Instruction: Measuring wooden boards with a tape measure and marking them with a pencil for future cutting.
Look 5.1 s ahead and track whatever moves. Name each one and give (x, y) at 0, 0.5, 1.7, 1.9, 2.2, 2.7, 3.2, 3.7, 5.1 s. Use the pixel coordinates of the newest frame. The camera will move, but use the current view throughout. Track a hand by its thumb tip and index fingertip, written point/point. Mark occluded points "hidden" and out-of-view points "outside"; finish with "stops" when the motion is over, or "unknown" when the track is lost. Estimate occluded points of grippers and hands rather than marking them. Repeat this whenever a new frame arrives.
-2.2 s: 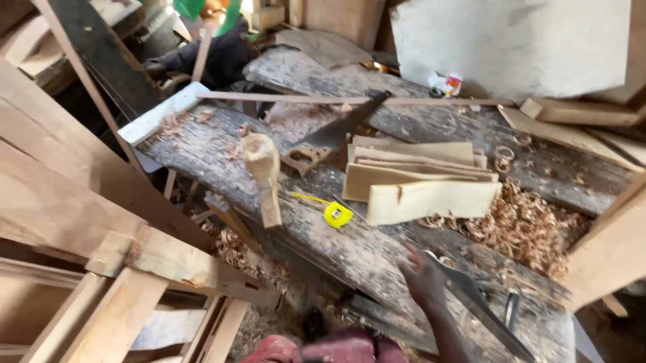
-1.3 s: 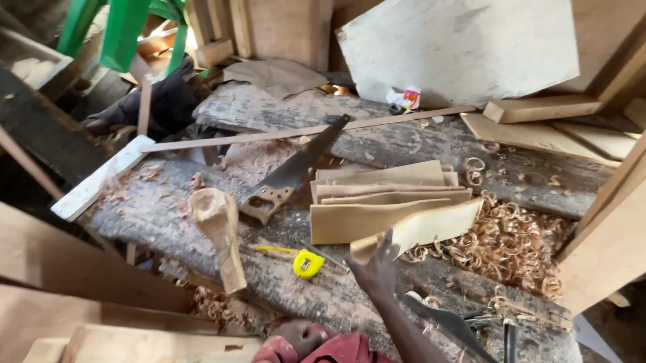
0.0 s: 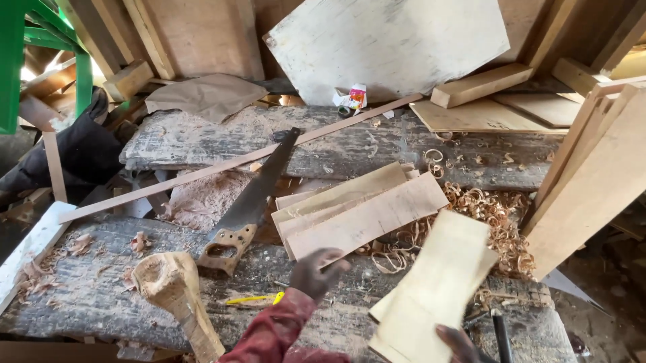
yellow tape measure: (279, 297) (291, 306) (289, 351) (292, 361) outside outside outside outside outside
thin pencil: (302, 297) (302, 297) (335, 300) (324, 334) outside outside outside hidden hidden
pale yellow curved board: (432, 285) (447, 167) (433, 191) (433, 191) (433, 191) (433, 191) (433, 191) hidden hidden
yellowish wavy board: (482, 266) (479, 178) (404, 162) (404, 162) (404, 162) (404, 162) hidden hidden hidden
left hand: (345, 266)/(343, 259) (304, 315)/(287, 281) (286, 347)/(300, 337) outside/(292, 349) outside outside outside outside outside
right hand: (438, 329)/(431, 317) (435, 184)/(434, 179) (321, 322)/(322, 324) (300, 354)/(291, 354) outside outside outside outside outside

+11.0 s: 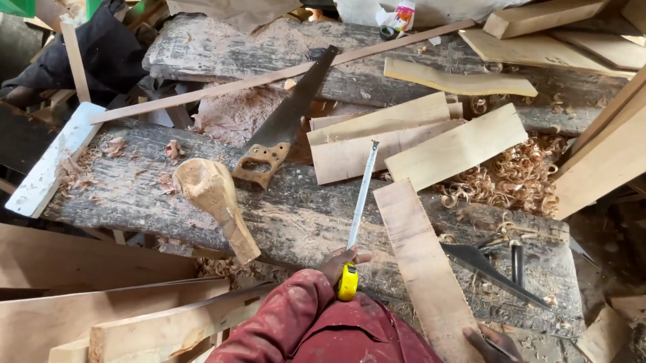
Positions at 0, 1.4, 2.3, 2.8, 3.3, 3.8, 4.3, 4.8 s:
yellow tape measure: (347, 281) (303, 276) (286, 281) (306, 277) (332, 284) (346, 308) (307, 272) (319, 270)
thin pencil: (499, 349) (484, 293) (473, 332) (498, 327) (521, 323) (458, 303) (481, 301) (486, 301)
pinkish board with grey streaks: (429, 272) (363, 267) (377, 274) (395, 265) (424, 270) stops
left hand: (357, 246)/(354, 261) (294, 242)/(298, 256) (289, 249)/(290, 252) (311, 247)/(306, 244) (346, 252)/(338, 249) (385, 285)/(375, 301) (339, 262)/(325, 271) (349, 259)/(335, 268)
right hand: (465, 323)/(468, 326) (484, 270)/(446, 281) (467, 318)/(465, 308) (482, 304)/(489, 298) (513, 317)/(519, 309) (431, 276)/(420, 278) (464, 289)/(457, 293) (469, 290)/(459, 294)

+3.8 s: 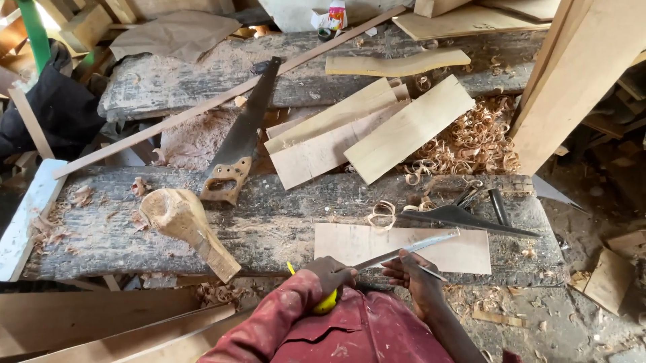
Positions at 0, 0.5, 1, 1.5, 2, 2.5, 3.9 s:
yellow tape measure: (325, 300) (287, 276) (298, 271) stops
thin pencil: (431, 272) (459, 267) (464, 267) (466, 268) (451, 285) (360, 263) (353, 250)
left hand: (357, 270)/(353, 288) (316, 259)/(305, 271) (325, 255)/(313, 266) (322, 252)/(309, 255) (318, 252)/(312, 260) (315, 251)/(312, 258) (310, 256)/(308, 261)
right hand: (401, 253)/(393, 258) (442, 259)/(436, 265) (447, 260)/(439, 265) (449, 257)/(440, 265) (459, 264)/(425, 267) (333, 260)/(331, 250) (340, 256)/(341, 272)

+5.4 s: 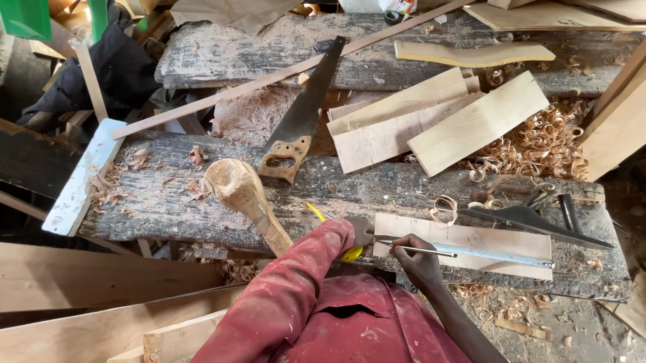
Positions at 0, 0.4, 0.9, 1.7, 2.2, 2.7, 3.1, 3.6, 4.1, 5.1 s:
yellow tape measure: (351, 253) (352, 254) (353, 254) (363, 269) (373, 236) (355, 186) (351, 204) (284, 304) (281, 306) (339, 259)
thin pencil: (419, 249) (420, 248) (422, 249) (500, 296) (518, 241) (527, 183) (525, 291) (413, 216) (458, 248) (546, 232)
pinkish board with grey streaks: (462, 246) (462, 246) (462, 246) (468, 255) (491, 198) (400, 103) stops
pale pinkish curved board: (397, 137) (397, 137) (397, 137) (397, 137) (397, 137) (391, 138) (398, 160) (354, 226) (403, 224) (464, 215)
left hand: (375, 242)/(368, 247) (376, 243)/(369, 248) (377, 244)/(370, 250) (385, 255)/(378, 252) (404, 206)/(397, 224) (352, 156)/(348, 159) (372, 176)/(359, 181) (310, 276)/(311, 262) (300, 282)/(303, 269) (365, 223)/(354, 195)
right hand: (394, 251)/(389, 243) (394, 248)/(389, 242) (394, 252)/(389, 246) (487, 269)/(460, 276) (488, 211)/(490, 212) (493, 160)/(482, 160) (494, 257)/(475, 265) (388, 207)/(381, 218) (420, 228)/(408, 224) (481, 210)/(484, 201)

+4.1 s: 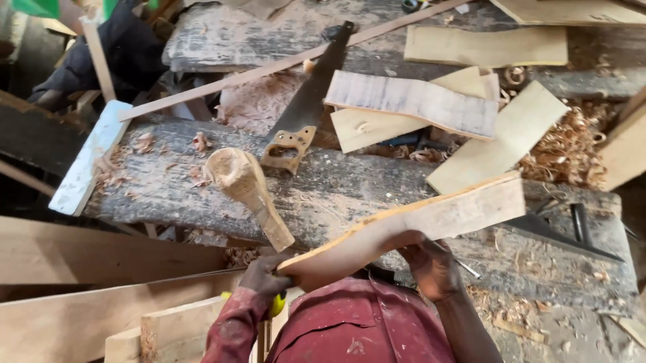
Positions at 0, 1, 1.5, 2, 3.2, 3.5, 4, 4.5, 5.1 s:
yellow tape measure: (276, 304) (334, 266) (325, 304) (333, 283) (351, 293) (361, 287) (393, 309) (343, 285) (360, 271)
thin pencil: (456, 261) (550, 254) (486, 253) hidden (551, 313) (523, 310) (462, 302) (529, 308) (587, 314)
pale pinkish curved board: (404, 230) (466, 225) (442, 281) (432, 254) (454, 265) (463, 260) (469, 262) stops
left hand: (296, 281)/(300, 268) (362, 233)/(354, 200) (346, 260)/(351, 273) (344, 244)/(342, 254) (384, 272)/(374, 274) (391, 256)/(375, 247) (450, 278)/(425, 251) (368, 274)/(364, 275) (380, 261)/(371, 268)
right hand: (420, 238)/(407, 233) (484, 225)/(488, 216) (452, 235)/(439, 242) (525, 270)/(494, 274) (527, 286)/(514, 286) (545, 297)/(524, 294) (420, 293)/(431, 287) (535, 280)/(540, 286) (565, 292)/(579, 305)

